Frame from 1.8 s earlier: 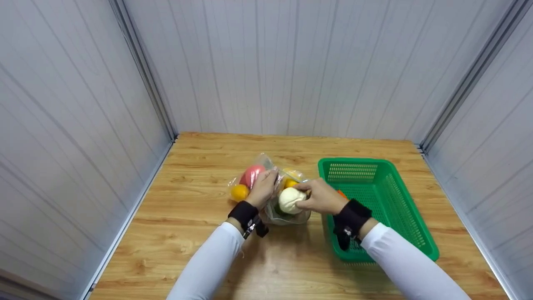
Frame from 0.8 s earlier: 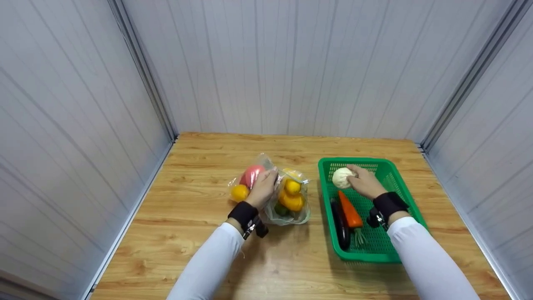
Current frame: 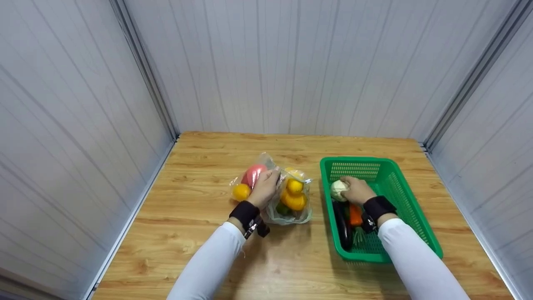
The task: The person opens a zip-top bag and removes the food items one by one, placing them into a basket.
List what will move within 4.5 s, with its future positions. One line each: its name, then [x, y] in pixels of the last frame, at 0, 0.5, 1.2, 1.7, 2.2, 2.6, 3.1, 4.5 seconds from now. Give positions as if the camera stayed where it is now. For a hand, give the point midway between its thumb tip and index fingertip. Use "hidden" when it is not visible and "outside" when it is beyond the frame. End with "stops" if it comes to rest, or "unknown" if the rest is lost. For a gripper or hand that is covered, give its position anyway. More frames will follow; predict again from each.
small white cabbage: [340, 190] [343, 193] [352, 199] stops
yellow mango: [294, 183] [294, 183] [294, 183] [292, 183] [291, 183] [290, 188] [297, 192] [334, 184]
right hand: [338, 184] [316, 178] [284, 190] [288, 181] [290, 184] [289, 192] [289, 190] [331, 184]

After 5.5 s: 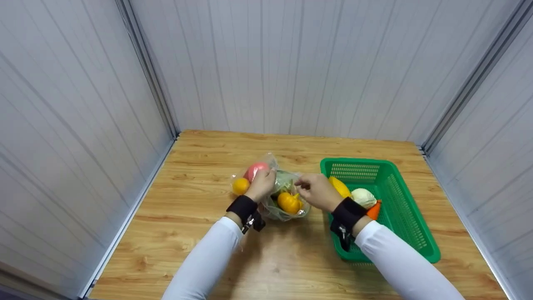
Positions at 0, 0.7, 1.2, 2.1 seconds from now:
small yellow pumpkin: [290, 203] [285, 201] [285, 201] [303, 193]
right hand: [294, 187] [283, 202] [284, 203] [299, 192]

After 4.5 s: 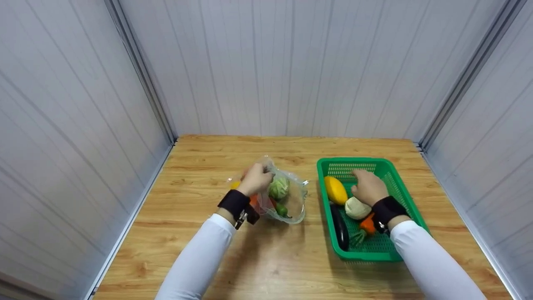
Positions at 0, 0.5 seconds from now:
left hand: [267, 174] [286, 173]
right hand: [350, 179] [313, 183]

